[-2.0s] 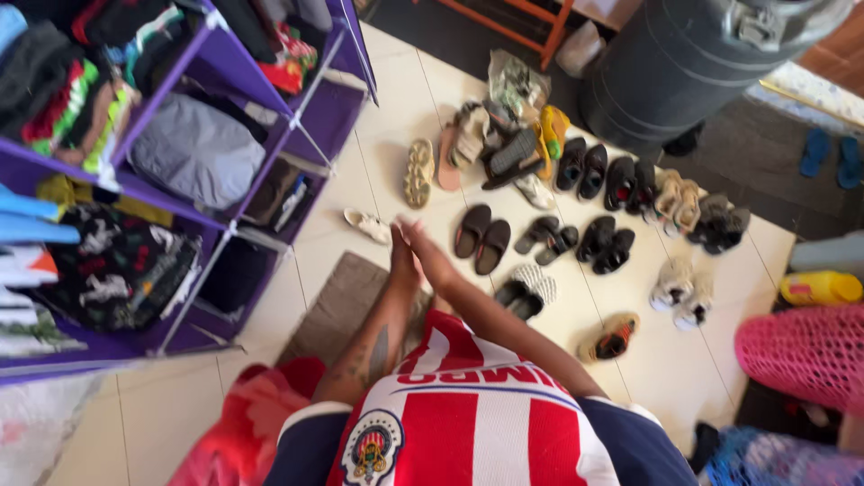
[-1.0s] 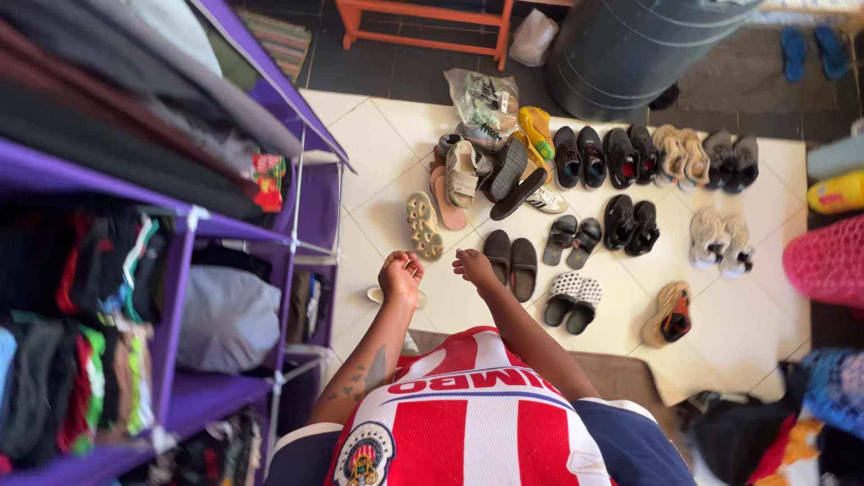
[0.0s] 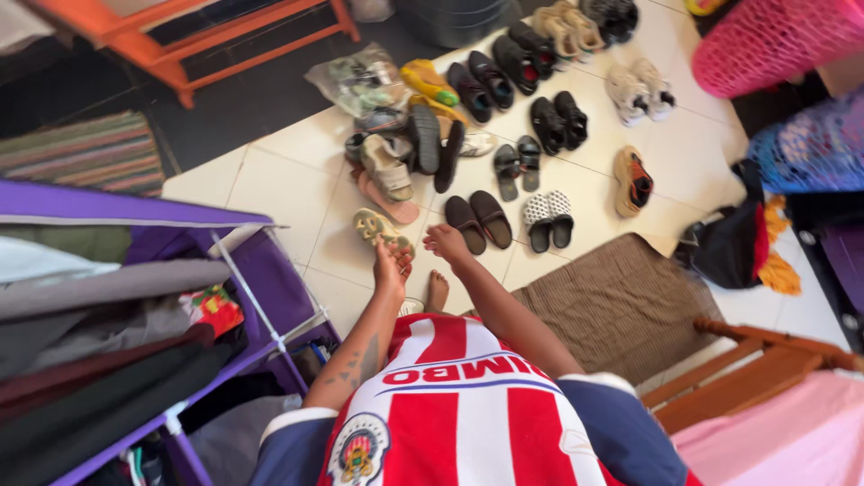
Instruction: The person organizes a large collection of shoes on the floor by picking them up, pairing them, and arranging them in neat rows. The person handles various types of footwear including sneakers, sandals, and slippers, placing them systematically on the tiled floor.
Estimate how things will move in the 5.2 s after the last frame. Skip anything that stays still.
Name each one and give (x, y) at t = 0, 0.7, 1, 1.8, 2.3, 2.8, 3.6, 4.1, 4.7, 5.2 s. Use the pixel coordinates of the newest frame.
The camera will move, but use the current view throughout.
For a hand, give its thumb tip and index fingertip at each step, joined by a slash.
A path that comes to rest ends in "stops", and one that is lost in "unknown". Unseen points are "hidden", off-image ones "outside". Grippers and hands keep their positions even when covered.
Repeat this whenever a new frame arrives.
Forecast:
tan sneaker with orange laces: (381, 232) (381, 232) (382, 213) (371, 205) (371, 248) (435, 282) (527, 307) (541, 336) (555, 339) (553, 344)
left hand: (377, 240)/(396, 245) (352, 258)/(366, 257) (348, 251)/(358, 249) (355, 238)/(371, 255) (366, 264)/(356, 241) (417, 305)/(416, 273) (512, 308)/(501, 281) (530, 330)/(523, 301) (544, 339)/(540, 308) (540, 341)/(542, 311)
right hand: (430, 228)/(426, 233) (373, 245)/(383, 242) (370, 224)/(384, 199) (376, 228)/(392, 197) (394, 290)/(403, 281) (441, 290)/(451, 285) (534, 342)/(540, 347) (559, 361)/(573, 350) (570, 362)/(611, 355) (575, 364)/(581, 353)

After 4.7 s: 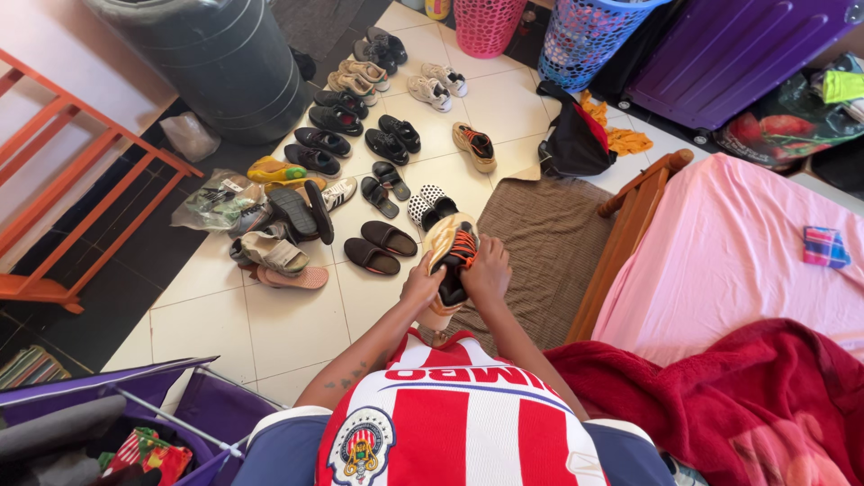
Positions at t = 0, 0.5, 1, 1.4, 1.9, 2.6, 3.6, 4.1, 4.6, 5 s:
tan sneaker with orange laces: (451, 262) (454, 267) (458, 269) (459, 274) (452, 272) (446, 274) (445, 274) (443, 271) (489, 254) (555, 201)
left hand: (445, 269)/(430, 250) (443, 272)/(432, 251) (450, 275)/(443, 255) (447, 276)/(443, 256) (441, 277)/(436, 258) (436, 277)/(429, 257) (436, 275)/(431, 255) (431, 272)/(429, 253) (479, 257)/(474, 237) (547, 201)/(534, 186)
right hand: (465, 266)/(483, 236) (471, 265)/(470, 254) (480, 261)/(483, 253) (497, 252)/(499, 250) (469, 262)/(470, 257) (467, 277)/(467, 268) (463, 274)/(463, 259) (450, 269)/(455, 263) (501, 249)/(506, 245) (568, 193)/(577, 188)

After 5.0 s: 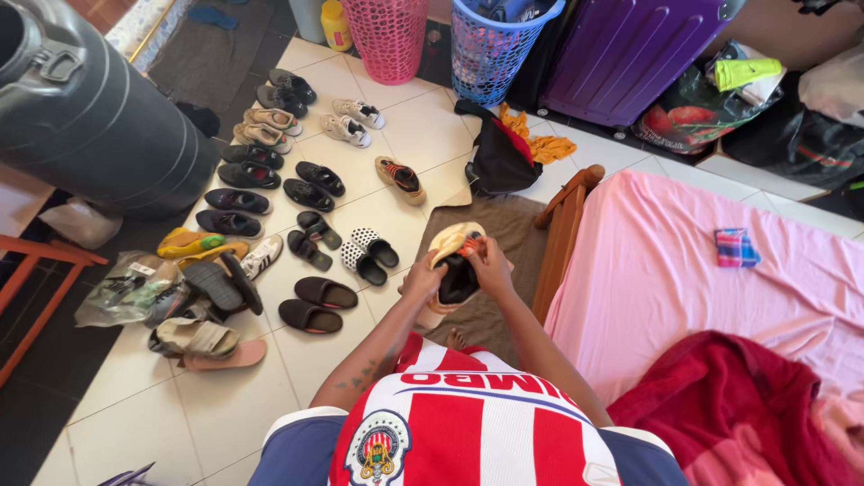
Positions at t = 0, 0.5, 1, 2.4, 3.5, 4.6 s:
tan sneaker with orange laces: (455, 263) (430, 197) (388, 148) (388, 196) (393, 156) (393, 156)
tan sneaker with orange laces: (400, 180) (400, 180) (400, 180) (398, 179) (401, 137) (401, 137)
left hand: (446, 266)/(433, 248) (428, 214)/(404, 201) (400, 168)/(375, 165) (412, 223)/(406, 222) (412, 179)/(412, 188) (371, 205)/(362, 192)
right hand: (468, 251)/(479, 242) (450, 204)/(454, 224) (418, 183)/(418, 187) (417, 197)/(423, 191) (425, 177)/(433, 176) (388, 205)/(371, 205)

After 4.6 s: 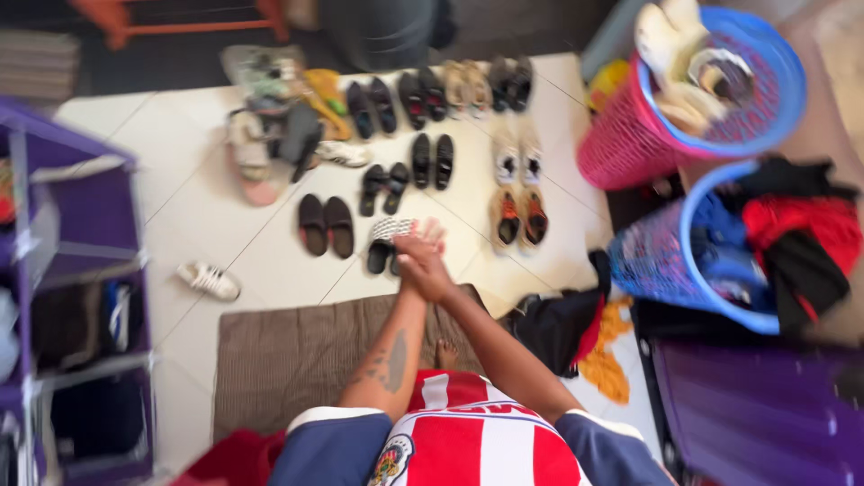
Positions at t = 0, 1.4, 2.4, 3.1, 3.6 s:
left hand: (404, 240)/(419, 222) (324, 254)/(324, 230) (478, 220)/(487, 222) (510, 187)/(494, 190) (463, 199)/(445, 200)
right hand: (403, 260)/(396, 241) (346, 239)/(318, 238) (489, 220)/(478, 229) (517, 187)/(521, 192) (529, 190)/(543, 190)

